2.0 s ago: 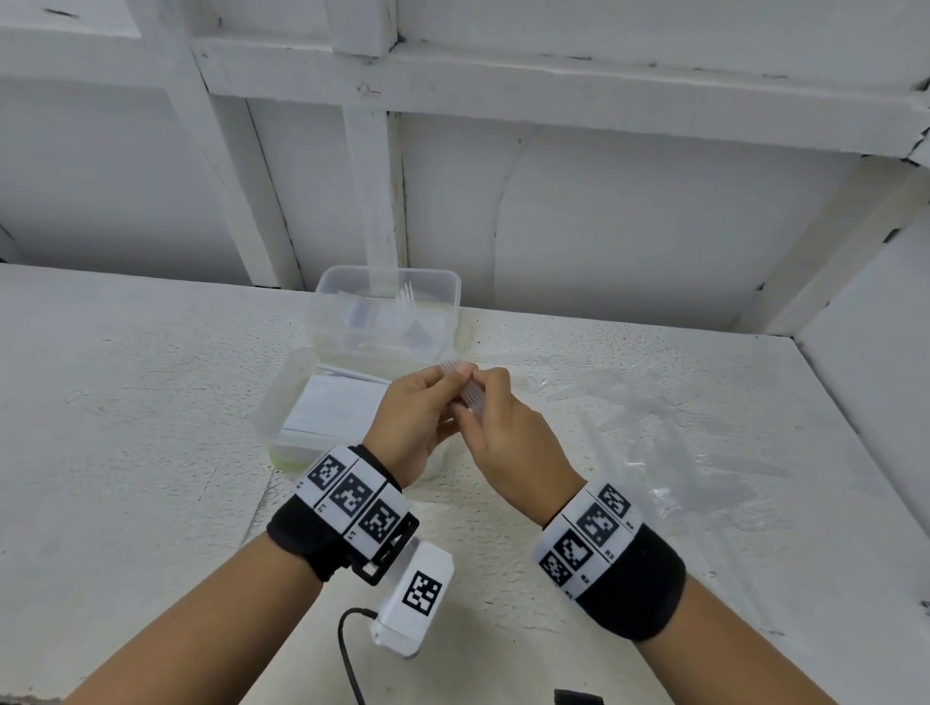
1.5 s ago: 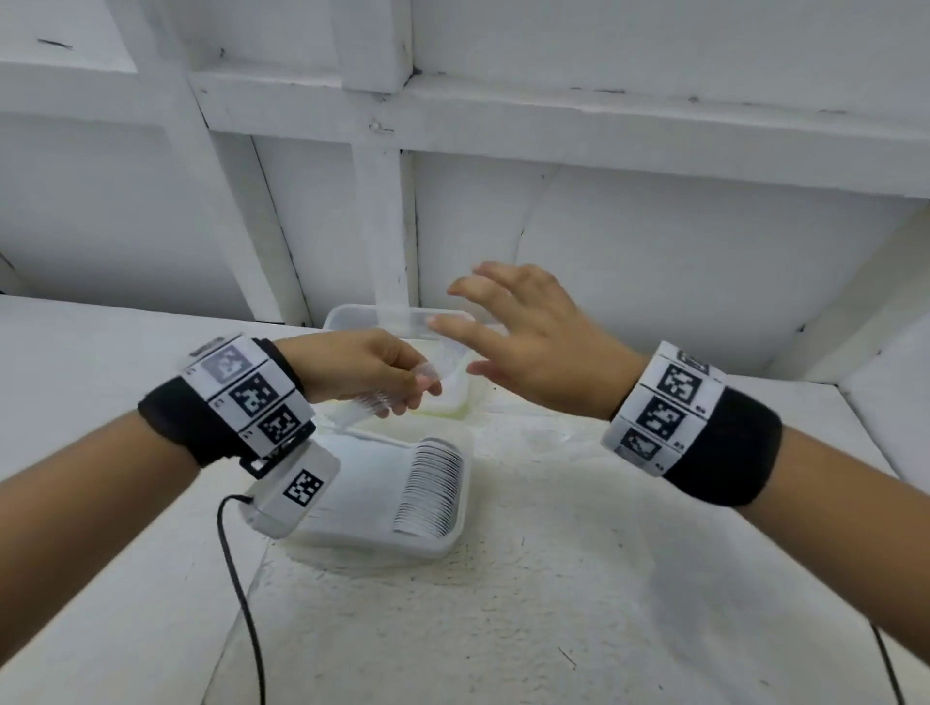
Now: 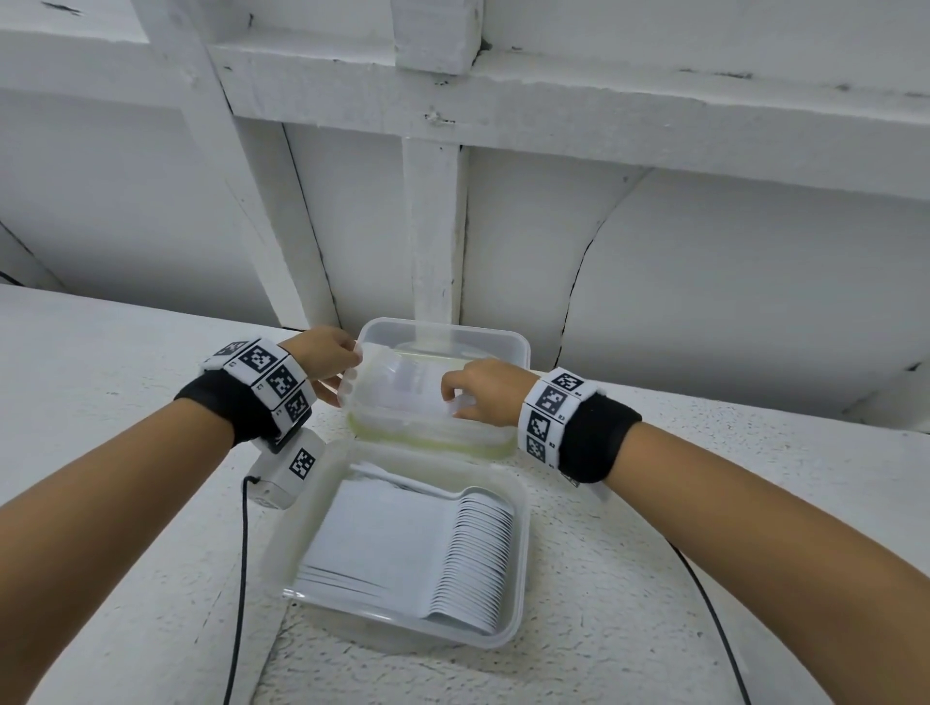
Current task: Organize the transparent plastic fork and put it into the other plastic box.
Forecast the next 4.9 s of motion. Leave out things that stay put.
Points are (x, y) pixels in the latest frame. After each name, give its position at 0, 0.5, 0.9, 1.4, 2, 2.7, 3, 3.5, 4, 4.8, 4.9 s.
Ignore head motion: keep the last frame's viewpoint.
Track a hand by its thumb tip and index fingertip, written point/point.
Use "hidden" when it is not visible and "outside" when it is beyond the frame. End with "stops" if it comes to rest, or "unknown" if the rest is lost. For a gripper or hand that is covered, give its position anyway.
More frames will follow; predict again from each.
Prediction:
stack of clear plastic forks: hidden hidden hidden hidden hidden hidden (846, 472) (861, 469) (784, 514) (794, 456) (846, 466)
left hand: (358, 358)/(362, 361) (358, 357)/(361, 363) (363, 333)/(352, 352) (644, 429)/(638, 427) (624, 497)/(618, 502) (618, 456)/(621, 460) (673, 482)/(667, 499) (709, 539)/(704, 541) (660, 548)/(655, 560) (628, 531)/(644, 527) (656, 556)/(658, 561)
right hand: (453, 412)/(450, 399) (450, 410)/(443, 404) (466, 382)/(459, 373) (668, 445)/(654, 432) (739, 489)/(724, 485) (687, 533)/(681, 529) (834, 461)/(848, 471) (856, 484)/(849, 488) (774, 507)/(803, 536) (797, 461)/(783, 465) (835, 470)/(821, 485)

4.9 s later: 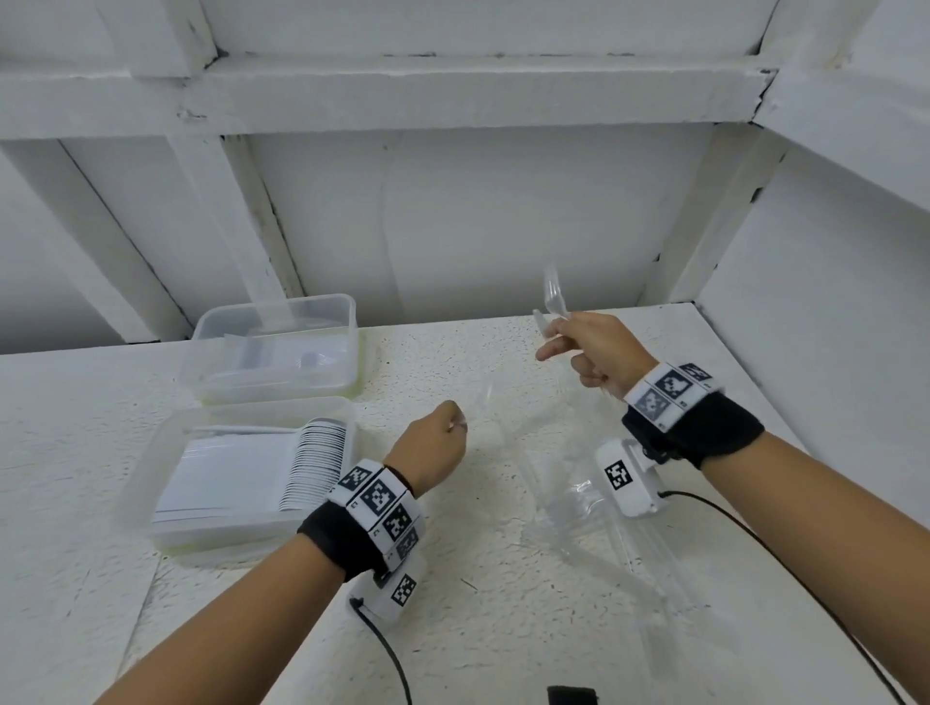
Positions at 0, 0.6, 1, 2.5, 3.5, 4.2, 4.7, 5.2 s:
stack of clear plastic forks: (559, 317) (596, 390) (537, 426) (535, 345) (518, 374) (371, 448) (371, 466) (375, 453)
left hand: (458, 423)/(466, 429) (483, 515)/(471, 515) (444, 471)/(451, 488) (388, 432)/(384, 449) (350, 456)/(348, 449) (350, 444)/(343, 468) (340, 425)/(333, 465) (368, 441)/(380, 458)
right hand: (555, 322)/(548, 335) (596, 408)/(583, 390) (525, 428)/(546, 447) (500, 333)/(503, 345) (499, 369)/(513, 365) (392, 457)/(376, 452) (390, 471)/(359, 465) (393, 463)/(382, 467)

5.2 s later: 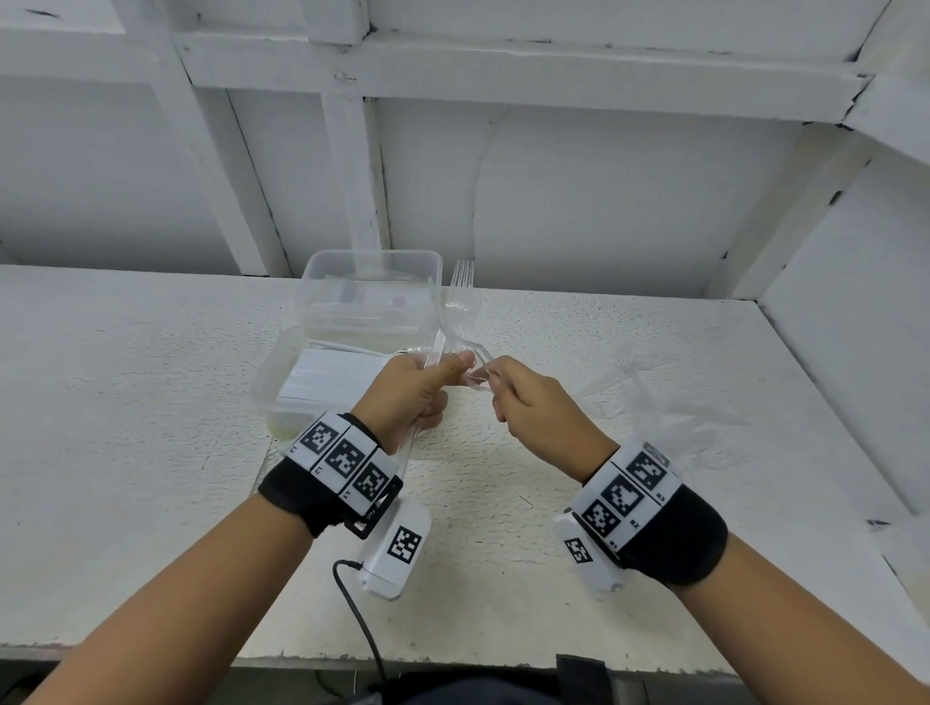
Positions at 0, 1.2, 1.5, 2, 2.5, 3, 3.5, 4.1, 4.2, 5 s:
stack of clear plastic forks: (472, 363) (474, 376) (472, 368) (519, 329) (540, 327) (535, 318) (567, 300) (503, 327) (502, 330) (462, 364)
left hand: (470, 351)/(472, 372) (450, 339)/(454, 354) (476, 353)/(475, 364) (472, 347)/(484, 378) (480, 380)/(496, 388) (491, 375)/(498, 395) (419, 311)/(410, 368) (471, 350)/(503, 370) (471, 349)/(510, 372) (450, 340)/(480, 352)
right hand: (489, 371)/(476, 377) (505, 381)/(483, 371) (489, 385)/(478, 380) (492, 327)/(505, 351) (509, 317)/(521, 335) (500, 314)/(510, 326) (525, 296)/(537, 306) (477, 335)/(494, 332) (469, 338)/(488, 326) (481, 356)/(471, 341)

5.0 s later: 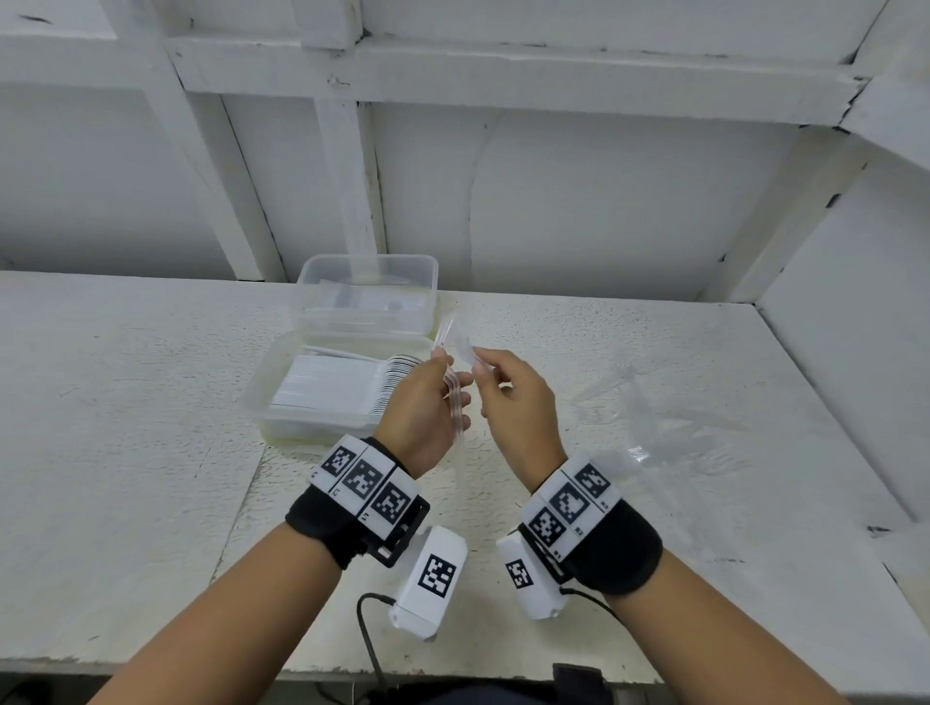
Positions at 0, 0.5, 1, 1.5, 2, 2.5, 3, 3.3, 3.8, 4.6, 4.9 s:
stack of clear plastic forks: (456, 371) (455, 382) (480, 419) (483, 424) (479, 404) (444, 368) (450, 347) (428, 344) (393, 365) (358, 253) (346, 275)
left hand: (444, 346)/(474, 359) (442, 347)/(494, 363) (472, 358)/(474, 389) (469, 370)/(474, 397) (463, 357)/(469, 384) (418, 318)/(428, 334) (455, 336)/(474, 346) (440, 339)/(452, 348) (398, 376)/(409, 390) (319, 234)/(329, 239) (299, 277)/(303, 287)
right hand: (476, 363)/(466, 347) (455, 373)/(449, 349) (469, 390)/(454, 368) (477, 402)/(451, 389) (460, 405)/(455, 368) (457, 397)/(450, 356) (451, 369)/(453, 345) (475, 338)/(472, 307) (428, 358)/(408, 331) (406, 255)/(393, 246) (389, 271)/(378, 267)

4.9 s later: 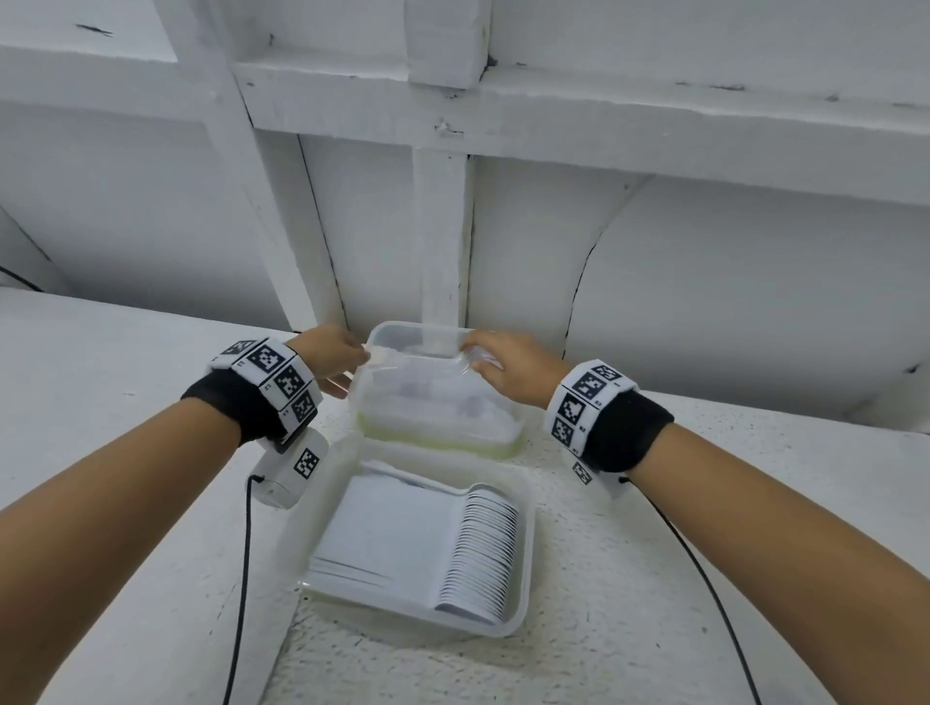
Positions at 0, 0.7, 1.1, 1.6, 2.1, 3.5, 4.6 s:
stack of clear plastic forks: (421, 360) (419, 378) (416, 381) (418, 384) hidden hidden hidden
small bunch of clear plastic forks: hidden hidden hidden hidden hidden (703, 595) (712, 622)
left hand: (364, 356)/(366, 363) (360, 363)/(371, 362) (360, 362)/(368, 360) (360, 357)/(355, 343) (536, 389)/(543, 378) (685, 551)/(688, 562) (728, 617)/(704, 658)
right hand: (475, 361)/(460, 350) (466, 388)/(457, 377) (462, 389)/(452, 390) (458, 381)/(456, 374) (627, 460)/(608, 445) outside/(773, 652) outside

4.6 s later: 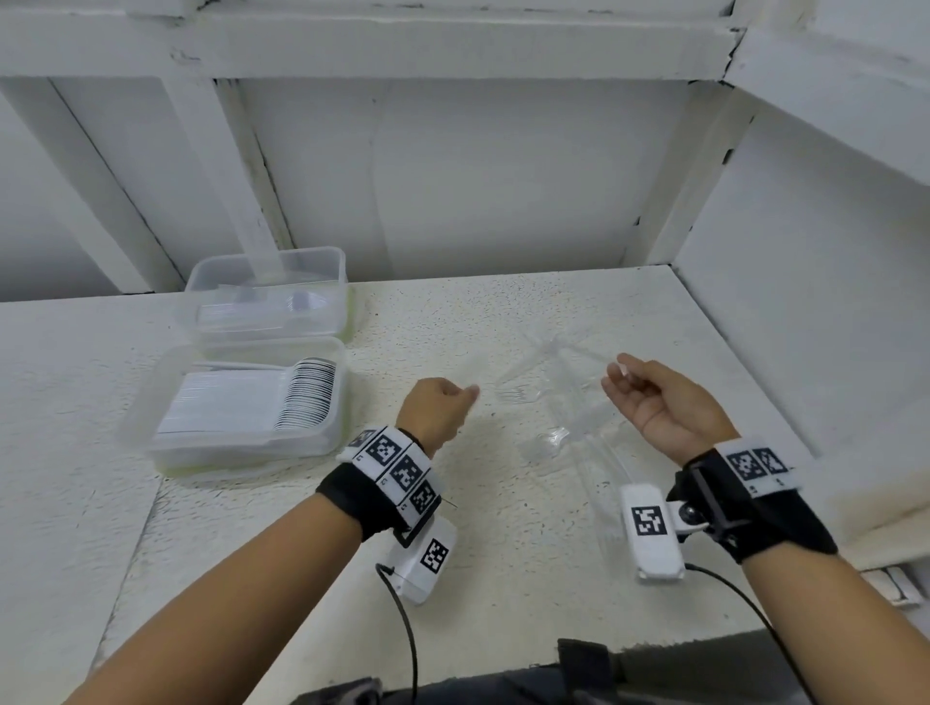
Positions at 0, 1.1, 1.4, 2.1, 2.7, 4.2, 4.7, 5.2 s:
small bunch of clear plastic forks: (472, 390) (435, 371) (368, 319) (419, 358) (433, 398) (418, 343) (344, 383) (345, 426)
bunch of clear plastic forks: (603, 363) (553, 368) (550, 345) (523, 349) (557, 337) (588, 289) (513, 299) (438, 304)
left hand: (484, 385)/(468, 412) (428, 377)/(425, 394) (394, 309)/(393, 327) (400, 341)/(400, 340) (434, 356)/(434, 364) (445, 345)/(445, 354) (375, 377)/(377, 393) (365, 402)/(383, 415)
right hand: (621, 362)/(630, 362) (567, 396)/(560, 382) (541, 373)/(537, 398) (530, 363)/(518, 380) (560, 347)/(581, 368) (552, 300)/(560, 310) (482, 331)/(492, 323) (411, 349)/(416, 344)

